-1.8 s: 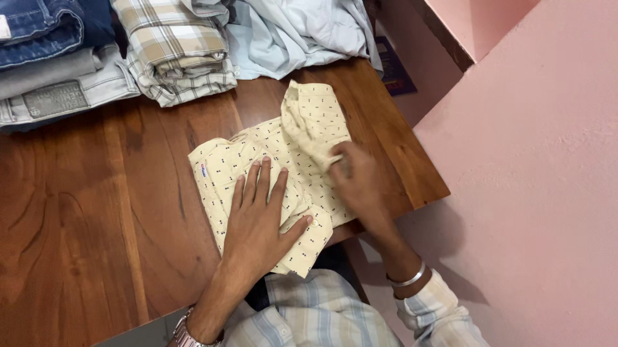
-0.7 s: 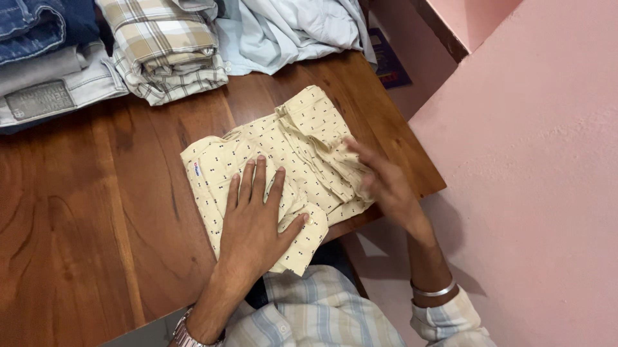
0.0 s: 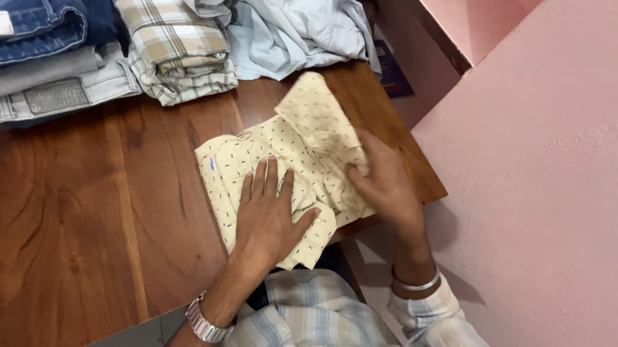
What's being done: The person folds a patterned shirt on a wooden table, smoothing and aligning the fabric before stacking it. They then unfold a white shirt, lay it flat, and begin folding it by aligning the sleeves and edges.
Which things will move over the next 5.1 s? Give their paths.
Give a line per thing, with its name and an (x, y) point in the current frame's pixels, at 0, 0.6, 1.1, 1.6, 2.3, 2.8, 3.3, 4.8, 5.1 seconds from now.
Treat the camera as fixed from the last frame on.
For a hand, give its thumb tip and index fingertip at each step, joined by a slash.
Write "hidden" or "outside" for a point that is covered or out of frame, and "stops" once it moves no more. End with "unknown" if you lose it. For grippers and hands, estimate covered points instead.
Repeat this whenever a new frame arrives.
cream patterned shirt: (285, 173) (267, 204) (257, 206) (238, 196) (239, 201) (233, 196) (235, 184) (234, 192) (237, 187)
left hand: (314, 211)/(285, 172) (244, 182)/(238, 159) (254, 195)/(239, 181) (227, 160)/(247, 158) (254, 170)/(208, 131) (248, 170)/(208, 134) (203, 131)/(204, 117) (221, 148)/(203, 111) (232, 161)/(209, 124)
right hand: (345, 167)/(350, 131) (249, 250)/(228, 211) (257, 266)/(243, 244) (266, 260)/(261, 224) (265, 269)/(235, 241) (265, 232)/(255, 206) (213, 226)/(198, 181) (225, 181)/(226, 132) (222, 195)/(234, 135)

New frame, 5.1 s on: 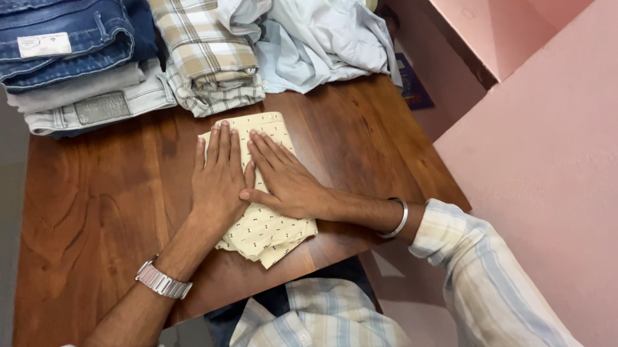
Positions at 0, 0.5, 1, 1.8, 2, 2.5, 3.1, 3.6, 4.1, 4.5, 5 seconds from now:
cream patterned shirt: (256, 188) (255, 188) (262, 196) (274, 158) (274, 152) (271, 155) (272, 145) (267, 147) (270, 145) (268, 148) (263, 160)
left hand: (252, 164)/(232, 130) (233, 163)/(208, 127) (227, 137)/(225, 115) (261, 149)/(237, 122) (259, 150)/(239, 121) (260, 150)/(236, 123) (260, 156)/(243, 121) (261, 152)/(226, 123) (265, 151)/(239, 122) (239, 139)/(200, 115) (219, 155)/(208, 135)
right hand: (243, 194)/(254, 140) (242, 235)/(229, 161) (242, 207)/(224, 153) (273, 127)/(292, 98) (248, 159)/(247, 117) (268, 141)/(284, 106) (257, 153)/(256, 118) (273, 136)/(291, 103) (265, 144)/(274, 109) (286, 121)/(307, 94) (291, 131)/(282, 105)

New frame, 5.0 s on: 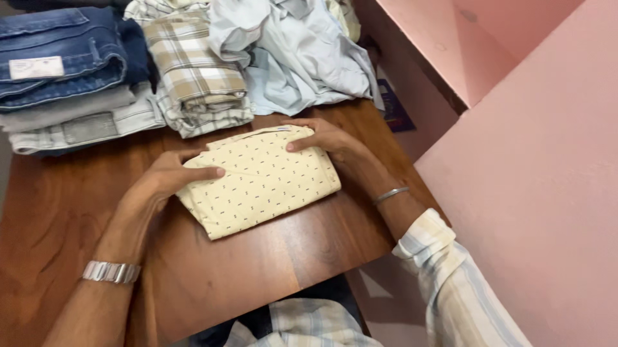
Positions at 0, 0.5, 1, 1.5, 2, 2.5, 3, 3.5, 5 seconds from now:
cream patterned shirt: (263, 178) (247, 130) (260, 155) (258, 151) (259, 154) (258, 152) (257, 152) (255, 157) (255, 157)
left hand: (220, 174)/(210, 156) (195, 155)/(200, 144) (249, 149)/(230, 125) (266, 173)/(241, 137) (265, 163)/(231, 142) (259, 157)/(235, 132) (259, 157)/(234, 131) (257, 133)/(229, 117) (269, 129)/(235, 104)
right hand: (288, 151)/(280, 126) (288, 131)/(291, 116) (282, 124)/(281, 113) (237, 170)/(247, 130) (266, 140)/(289, 114) (240, 163)/(250, 124) (240, 159)/(251, 120) (256, 128)/(258, 108) (243, 136)/(243, 106)

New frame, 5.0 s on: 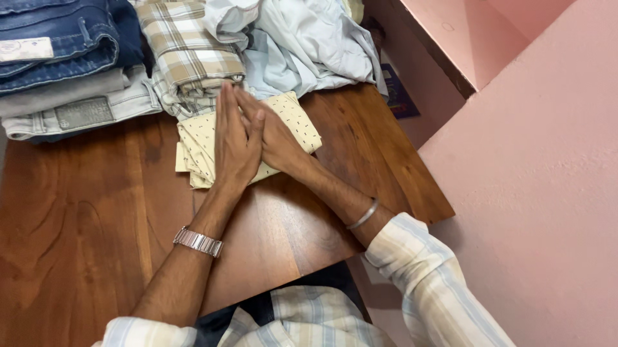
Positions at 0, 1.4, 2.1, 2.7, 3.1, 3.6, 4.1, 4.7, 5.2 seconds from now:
cream patterned shirt: (247, 141) (248, 144) (260, 162) (263, 159) (260, 160) (270, 170) (273, 160) (278, 144) (277, 150)
left hand: (263, 110)/(226, 83) (257, 123)/(208, 115) (257, 136)/(230, 121) (253, 148)/(229, 122) (254, 142)/(224, 122) (254, 134)/(225, 131) (261, 144)/(241, 122) (259, 121)/(269, 96) (304, 150)/(282, 108)
right hand: (235, 118)/(234, 86) (255, 123)/(274, 102) (253, 127)/(267, 102) (242, 142)/(238, 108) (246, 137)/(246, 110) (265, 116)/(268, 104) (289, 95)/(296, 91) (283, 105)/(258, 108) (295, 82)/(264, 96)

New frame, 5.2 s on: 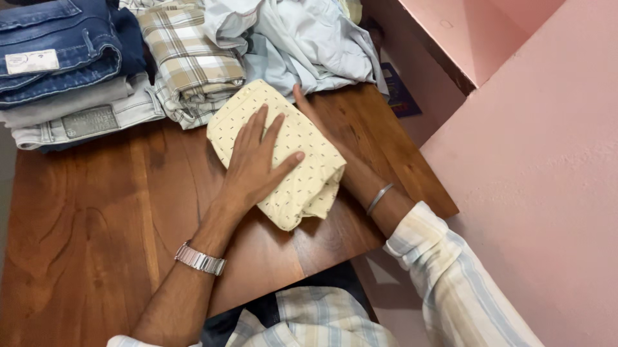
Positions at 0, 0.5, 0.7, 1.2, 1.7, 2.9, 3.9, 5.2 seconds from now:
cream patterned shirt: (276, 154) (277, 162) (275, 161) (274, 162) (275, 172) (275, 163) (270, 163) (267, 156)
left hand: (303, 154)/(280, 113) (297, 161)/(262, 124) (287, 164)/(263, 123) (277, 154)/(244, 131) (253, 131)/(245, 138) (270, 150)/(240, 131) (275, 148)/(232, 130) (283, 153)/(262, 124)
right hand: (294, 86)/(264, 101) (261, 140)/(258, 103) (248, 163)/(249, 124) (278, 145)/(277, 128) (285, 132)/(289, 115) (252, 156)/(272, 125) (288, 139)/(307, 114) (281, 141)/(279, 118)

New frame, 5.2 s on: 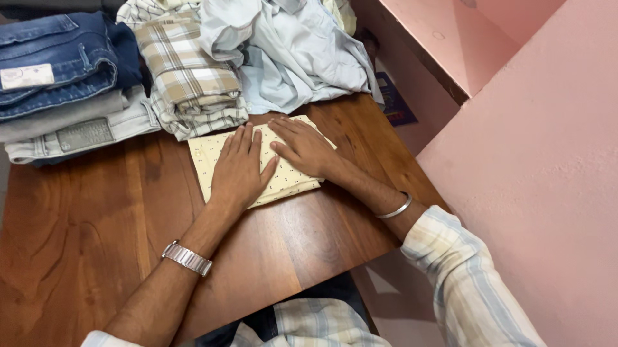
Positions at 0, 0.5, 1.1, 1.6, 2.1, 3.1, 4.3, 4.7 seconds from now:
cream patterned shirt: (261, 162) (259, 161) (258, 164) (259, 156) (280, 137) (275, 177) stops
left hand: (277, 158)/(255, 130) (279, 163)/(253, 133) (294, 180)/(281, 166) (276, 188)/(281, 169) (236, 122)/(240, 114) (255, 157)/(237, 138) (265, 167)/(243, 138) (269, 162)/(244, 137)
right hand: (274, 147)/(273, 124) (278, 143)/(274, 117) (280, 138)/(280, 114) (304, 117)/(305, 104) (355, 82)/(328, 92) (261, 182)/(258, 138) (258, 168)/(263, 127) (271, 143)/(286, 114)

